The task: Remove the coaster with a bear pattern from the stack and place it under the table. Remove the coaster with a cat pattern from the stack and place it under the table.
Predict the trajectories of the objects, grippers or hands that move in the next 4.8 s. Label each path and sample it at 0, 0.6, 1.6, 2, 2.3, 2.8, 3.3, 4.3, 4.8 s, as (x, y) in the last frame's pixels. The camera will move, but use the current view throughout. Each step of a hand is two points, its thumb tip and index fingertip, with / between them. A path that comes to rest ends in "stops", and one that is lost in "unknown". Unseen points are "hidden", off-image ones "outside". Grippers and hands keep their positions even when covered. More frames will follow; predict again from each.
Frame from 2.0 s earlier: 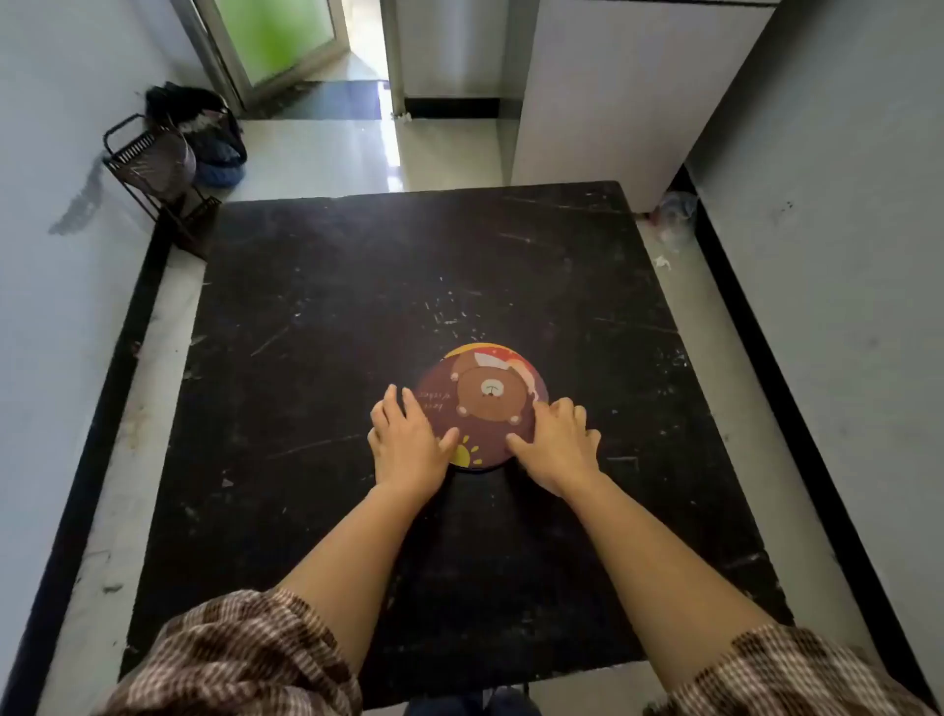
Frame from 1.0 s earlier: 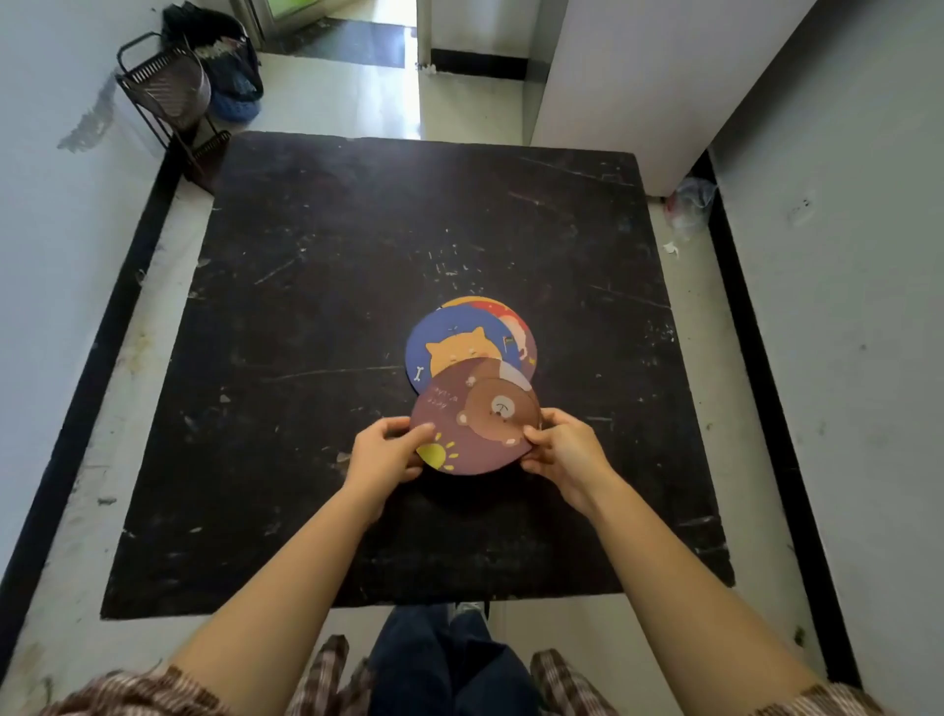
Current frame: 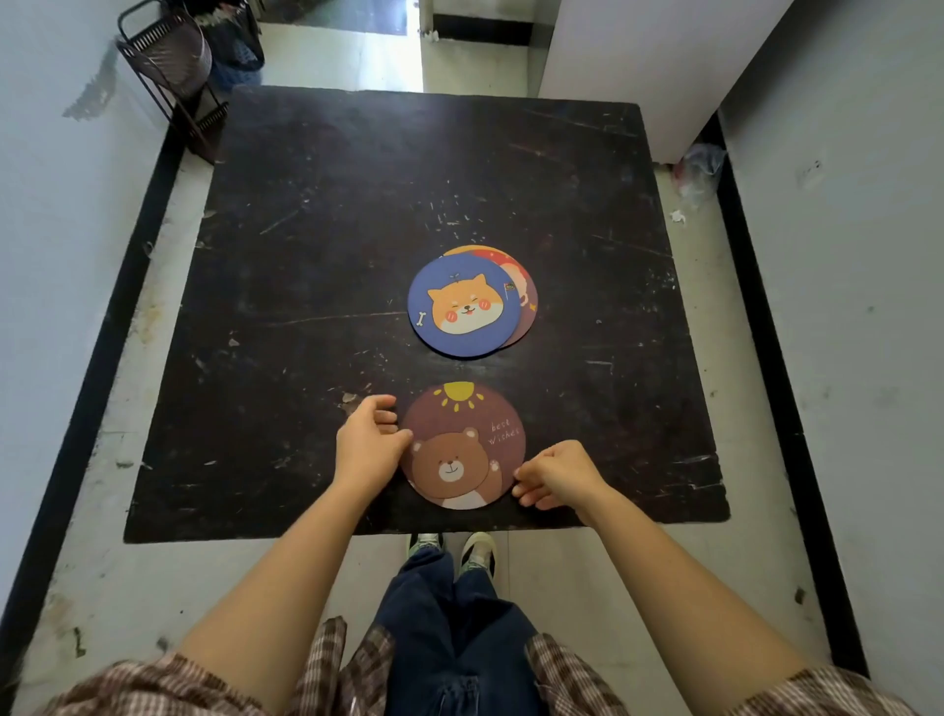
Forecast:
left hand: (412, 431)/(395, 400) (405, 446)/(401, 429) (398, 449)/(397, 426) (455, 411)/(456, 391) (530, 400)/(527, 380) (667, 399)/(645, 380) (653, 320)/(628, 309) (561, 281)/(530, 291) (477, 322)/(438, 339)
right hand: (520, 472)/(518, 479) (518, 459)/(523, 467) (512, 472)/(519, 478) (522, 437)/(535, 435) (588, 413)/(599, 410) (734, 392)/(732, 367) (691, 308)/(687, 290) (572, 238)/(544, 223) (516, 264)/(489, 248)

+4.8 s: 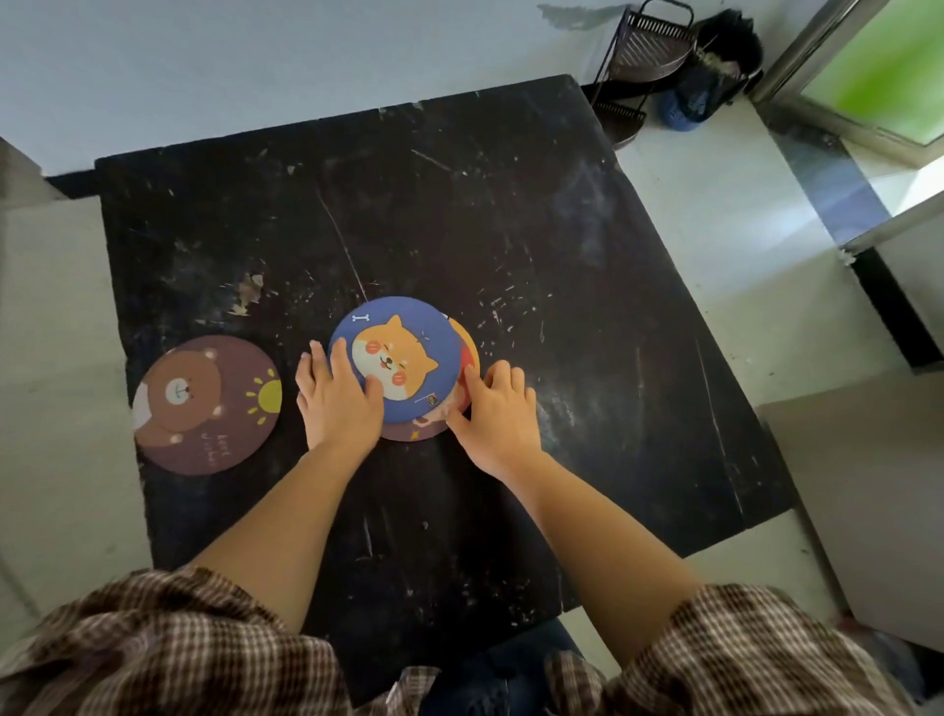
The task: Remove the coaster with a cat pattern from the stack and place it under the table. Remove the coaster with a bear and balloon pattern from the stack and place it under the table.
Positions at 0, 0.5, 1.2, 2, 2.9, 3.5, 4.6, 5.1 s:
blue cat coaster: (395, 359) (393, 360) (468, 413) (534, 524) (530, 536) (533, 540) stops
left hand: (369, 375)/(337, 340) (337, 359)/(314, 325) (425, 422)/(414, 390) (504, 570)/(481, 556) (496, 591)/(464, 569) (504, 580)/(463, 558) (731, 422)/(693, 406) (693, 329)/(655, 322)
right hand: (452, 395)/(470, 361) (444, 381)/(449, 373) (514, 419)/(519, 397) (598, 504)/(588, 479) (600, 526)/(587, 498) (603, 536)/(589, 509) (781, 412)/(765, 378) (731, 313)/(712, 286)

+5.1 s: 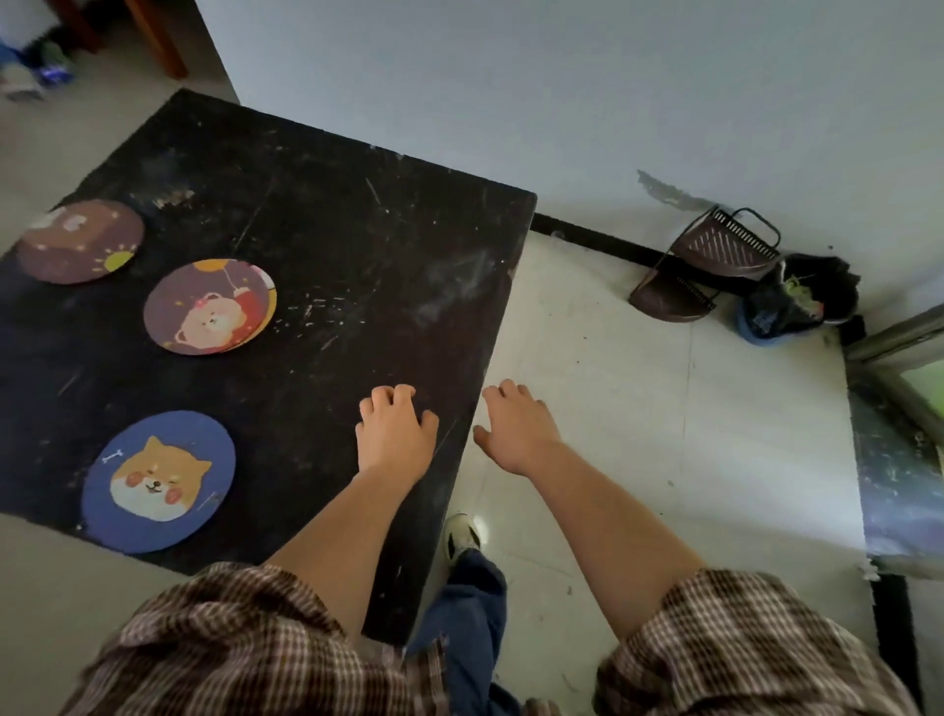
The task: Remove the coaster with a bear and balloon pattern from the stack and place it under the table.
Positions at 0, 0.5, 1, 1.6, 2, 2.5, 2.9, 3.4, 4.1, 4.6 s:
purple bear and balloon coaster: (208, 307) (208, 307) (208, 307) (208, 307) (212, 308) (229, 303) (321, 303) (428, 317) (440, 335) (441, 340)
left hand: (424, 407)/(408, 386) (375, 367)/(350, 355) (316, 340)/(286, 345) (234, 330)/(197, 357) (226, 326)/(197, 355) (221, 323)/(195, 336) (312, 336)/(298, 347) (429, 348)/(416, 357) (448, 372)/(450, 377) (451, 377)/(455, 382)
right hand: (474, 420)/(484, 393) (428, 347)/(429, 327) (342, 310)/(323, 291) (267, 283)/(247, 259) (239, 267)/(246, 268) (265, 265)/(251, 260) (355, 265)/(341, 260) (450, 277)/(439, 271) (461, 295)/(454, 290) (462, 298)/(456, 292)

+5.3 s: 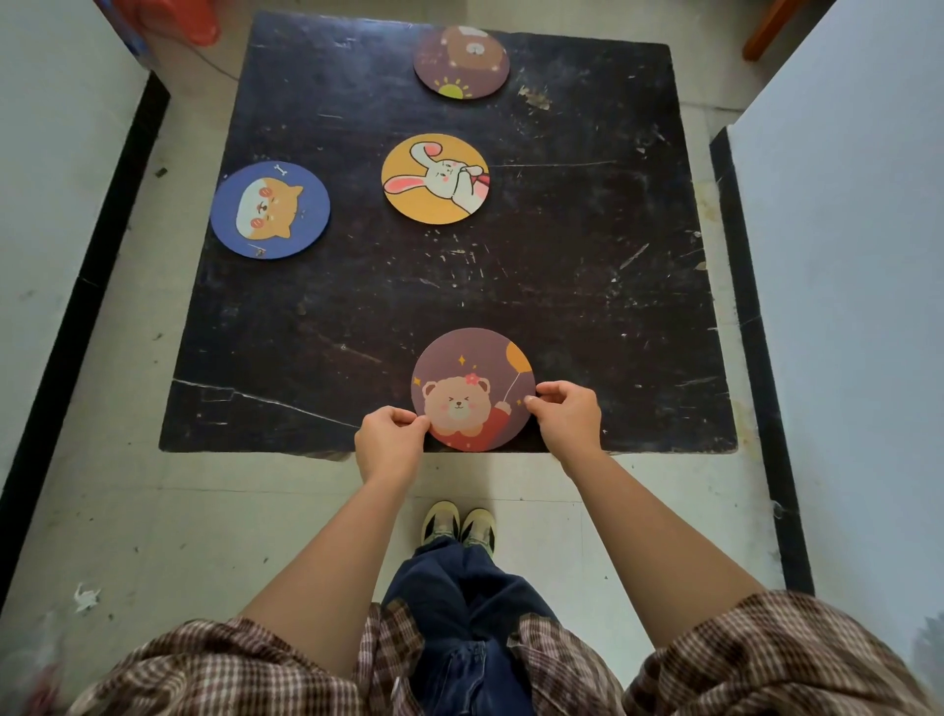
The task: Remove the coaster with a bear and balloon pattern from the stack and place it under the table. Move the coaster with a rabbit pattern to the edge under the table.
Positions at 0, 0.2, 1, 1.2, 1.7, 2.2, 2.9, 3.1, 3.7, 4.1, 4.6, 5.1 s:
yellow rabbit coaster: (435, 179) (435, 179) (435, 179) (435, 179) (435, 179) (435, 179) (435, 179) (435, 179) (435, 179) (440, 183) (517, 178) (619, 194)
left hand: (426, 414)/(419, 419) (431, 407)/(411, 410) (595, 376)/(576, 356) (653, 382)/(630, 365) (683, 338)/(649, 326) (647, 301)/(612, 297) (592, 224)/(563, 239) (557, 210)/(523, 225) (458, 210)/(426, 233) (453, 203)/(434, 216) (537, 200)/(524, 210) (649, 215)/(639, 228)
right hand: (530, 394)/(536, 386) (530, 392)/(539, 385) (649, 374)/(658, 341) (706, 380)/(706, 345) (715, 327)/(704, 295) (668, 265)/(645, 238) (598, 181)/(563, 168) (565, 163)/(533, 151) (473, 147)/(453, 134) (458, 138)/(451, 134) (531, 128)/(518, 124) (630, 145)/(617, 142)

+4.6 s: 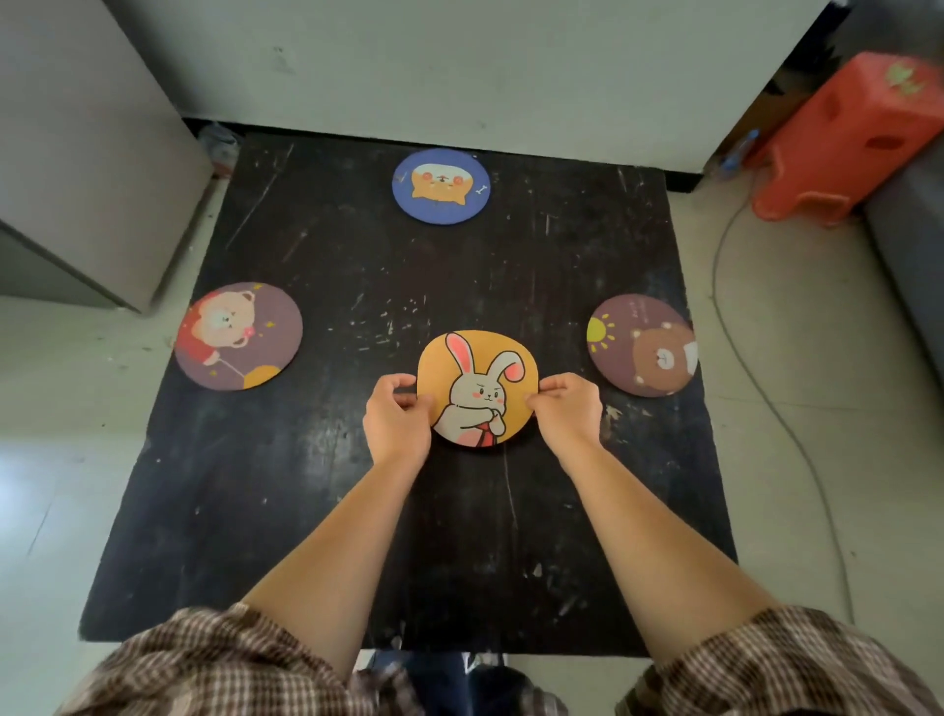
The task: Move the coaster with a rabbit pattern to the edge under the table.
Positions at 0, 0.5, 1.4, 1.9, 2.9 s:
yellow rabbit coaster: (476, 388) (463, 526) (456, 568) (455, 570) (449, 564)
left hand: (427, 395)/(413, 379) (406, 546)/(390, 530) (400, 590)/(381, 571) (399, 593)/(382, 577) (390, 596)/(375, 579)
right hand: (528, 396)/(535, 384) (522, 536)/(529, 520) (519, 595)/(523, 589) (519, 594)/(522, 585) (511, 578)/(518, 569)

